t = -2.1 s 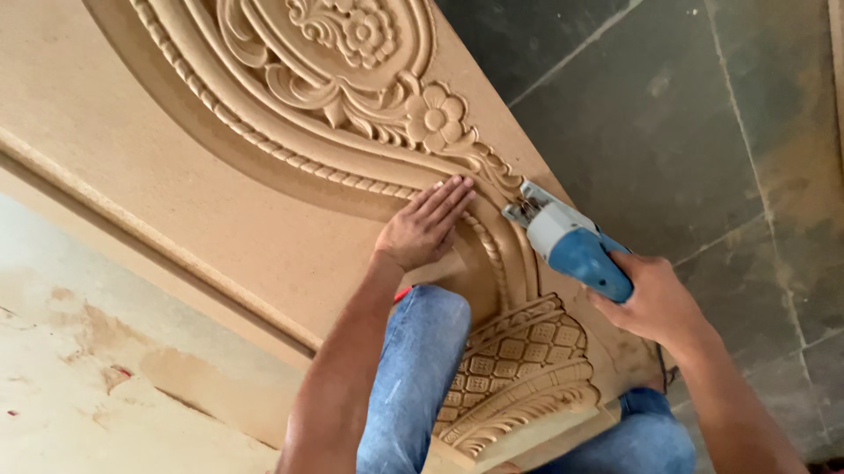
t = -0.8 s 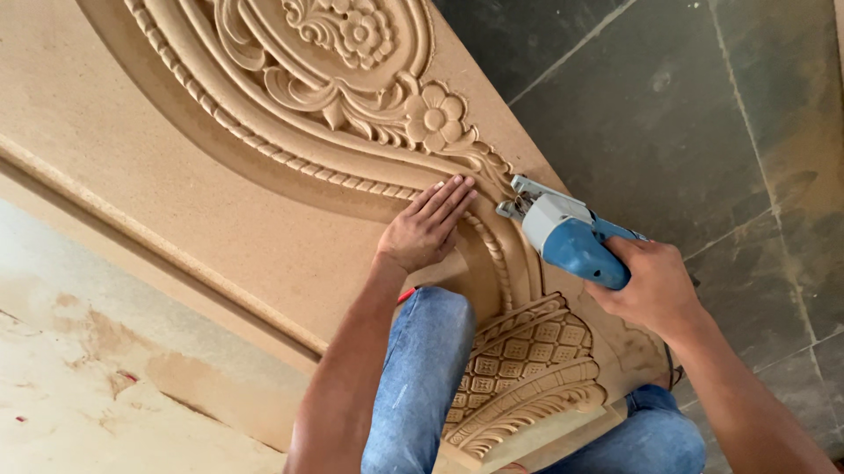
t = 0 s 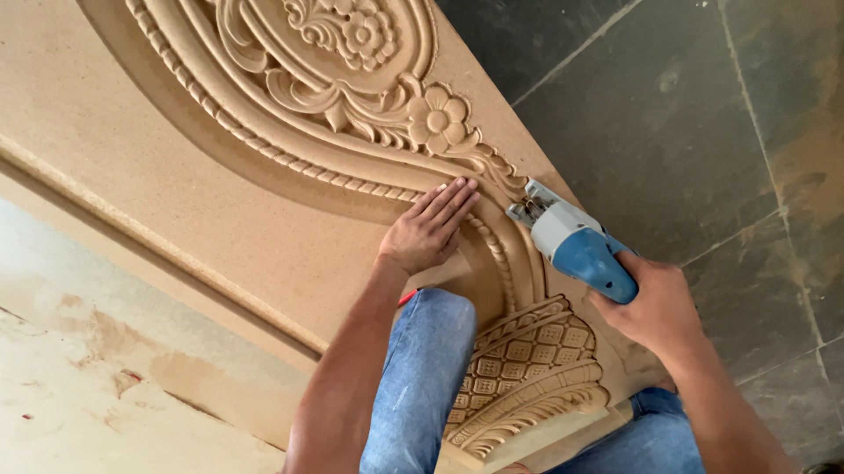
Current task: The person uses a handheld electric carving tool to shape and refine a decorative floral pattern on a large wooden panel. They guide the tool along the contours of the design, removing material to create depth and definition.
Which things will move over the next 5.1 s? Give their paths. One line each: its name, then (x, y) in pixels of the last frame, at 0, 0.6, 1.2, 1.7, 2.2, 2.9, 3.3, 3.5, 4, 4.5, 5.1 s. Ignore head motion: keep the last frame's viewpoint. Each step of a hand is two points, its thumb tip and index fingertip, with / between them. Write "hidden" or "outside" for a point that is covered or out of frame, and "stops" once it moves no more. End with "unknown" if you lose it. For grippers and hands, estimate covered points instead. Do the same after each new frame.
blue and grey electric jigsaw: (571, 242) (565, 241) (562, 239) (561, 238) (564, 241) (561, 239) (565, 237) (565, 236) (565, 240) (564, 243) (553, 239)
right hand: (593, 288)/(606, 270) (581, 288)/(596, 279) (581, 285)/(600, 280) (581, 285)/(598, 276) (577, 287)/(595, 276) (583, 285)/(599, 271) (589, 283)/(604, 269) (586, 281)/(602, 269) (585, 286)/(597, 269) (575, 290)/(591, 275) (560, 285)/(574, 278)

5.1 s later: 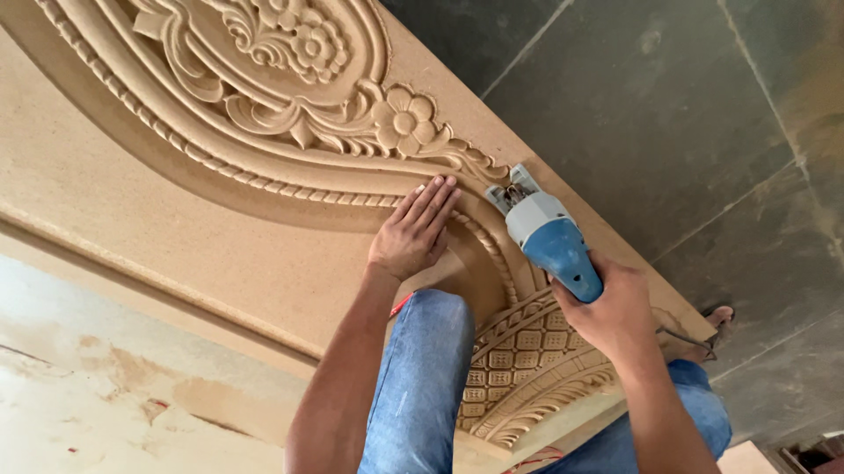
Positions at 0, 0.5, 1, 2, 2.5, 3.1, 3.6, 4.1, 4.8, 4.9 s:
blue and grey electric jigsaw: (545, 233) (547, 240) (550, 240) (534, 235) (522, 236) stops
left hand: (445, 229)/(455, 189) (445, 226)/(455, 185) (446, 227)/(454, 185) (420, 218)/(423, 175) (419, 221)/(426, 182) (448, 188)/(463, 172) (448, 189)/(452, 179) stops
right hand: (556, 280)/(571, 271) (548, 289)/(564, 278) (548, 289)/(564, 274) (534, 278)/(545, 255) (519, 273)/(541, 253) (519, 280)/(533, 258) (519, 278)/(534, 257) (517, 279)/(530, 261) (511, 286)/(531, 270) (514, 286)/(534, 265)

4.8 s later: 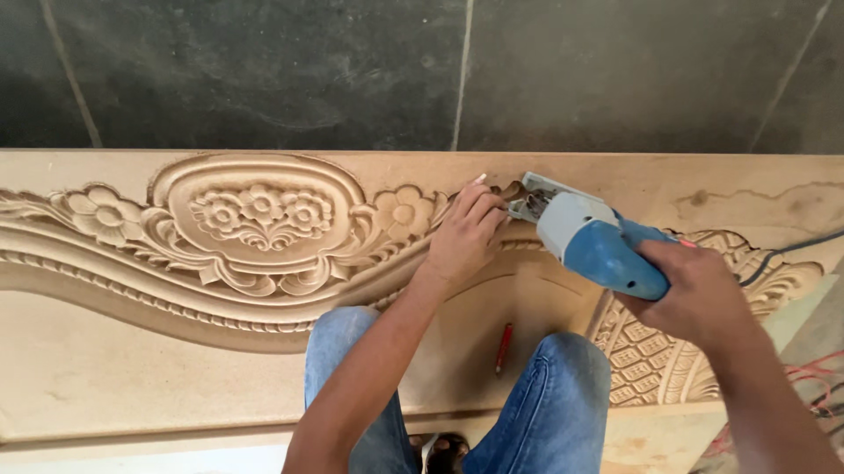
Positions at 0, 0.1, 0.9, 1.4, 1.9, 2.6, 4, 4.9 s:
left hand: (505, 224)/(504, 213) (502, 225)/(504, 213) (498, 224)/(506, 208) (495, 231)/(507, 201) stops
right hand: (615, 289)/(629, 264) (619, 288)/(629, 257) (599, 294)/(611, 269) (584, 297)/(602, 284) (589, 295)/(602, 277) (583, 287)/(600, 283) (589, 279)/(611, 280) (591, 281)/(601, 272)

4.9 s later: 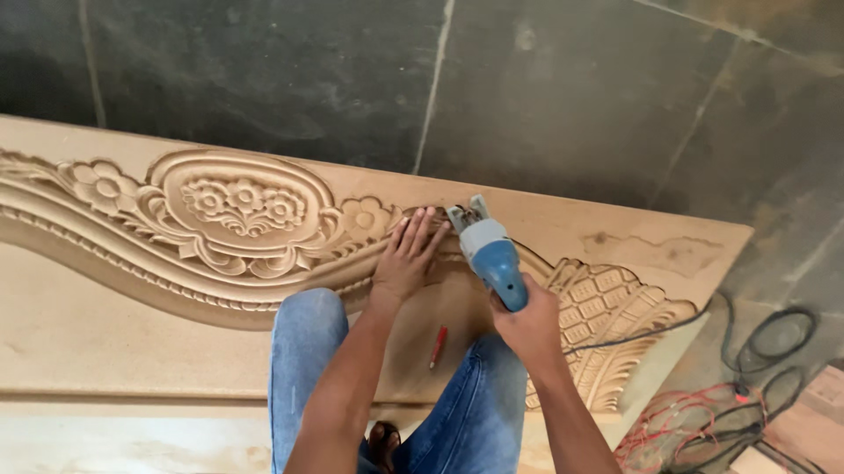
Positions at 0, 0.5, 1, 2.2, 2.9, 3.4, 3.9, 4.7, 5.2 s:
blue and grey electric jigsaw: (489, 252) (492, 249) (495, 243) (499, 233) (501, 231) (494, 255) (484, 259) (477, 251) (481, 264)
left hand: (433, 252)/(446, 221) (435, 250)/(446, 220) (435, 249)/(445, 218) (433, 246)/(439, 213) (433, 246)/(439, 212) (426, 248)/(439, 214) (419, 250)/(432, 221) (423, 249)/(418, 218) (428, 252)/(424, 220)
right hand: (493, 289)/(503, 283) (499, 289)/(515, 288) (511, 287)/(521, 275) (522, 272)/(533, 258) (525, 273)/(530, 254) (496, 284)/(511, 282) (477, 286)/(498, 273) (471, 279)/(499, 259) (478, 289)/(489, 274)

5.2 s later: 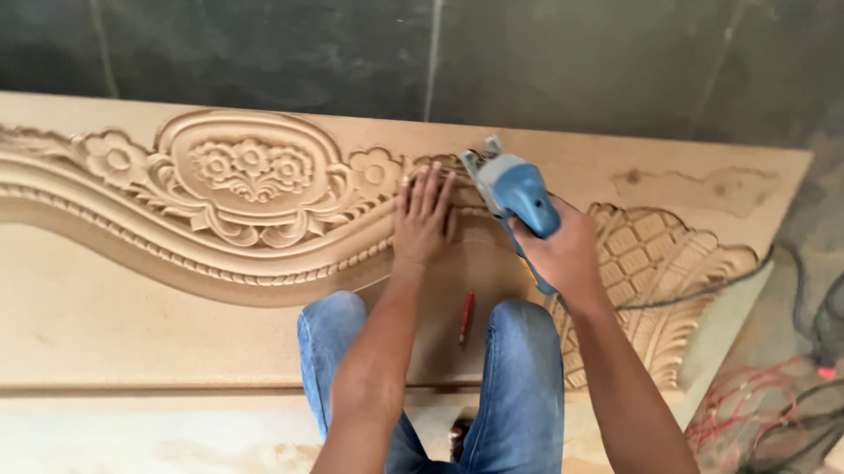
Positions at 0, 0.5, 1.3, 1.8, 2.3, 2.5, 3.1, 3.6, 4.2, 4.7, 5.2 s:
blue and grey electric jigsaw: (514, 195) (505, 197) (588, 230) (549, 235) (548, 230) (546, 230) (537, 216) (532, 202) (538, 181) (529, 180) (517, 185)
right hand: (513, 221)/(524, 205) (507, 215)/(518, 208) (589, 266)/(603, 256) (572, 284)/(583, 253) (571, 282)/(580, 249) (566, 282)/(579, 253) (556, 266)/(569, 238) (552, 248)/(563, 221) (560, 218)/(568, 190) (554, 220)/(559, 192) (540, 223)/(544, 197)

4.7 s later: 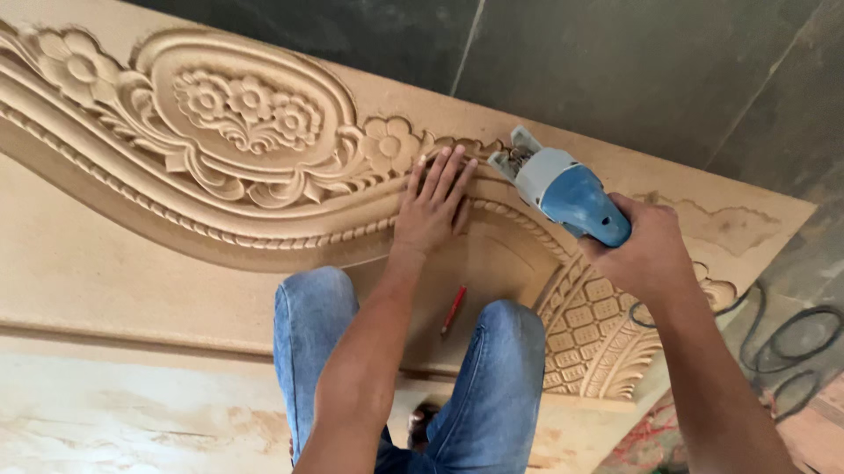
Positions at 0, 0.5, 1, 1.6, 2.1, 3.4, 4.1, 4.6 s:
blue and grey electric jigsaw: (564, 191) (550, 193) (551, 183) (569, 171) (578, 166) (551, 173) (540, 180) (539, 177)
right hand: (584, 237)/(593, 209) (568, 237)/(576, 211) (566, 226)/(581, 207) (606, 217)/(608, 176) (611, 202)/(614, 171) (573, 215)/(583, 189) (546, 225)/(554, 209) (540, 219)/(548, 207)

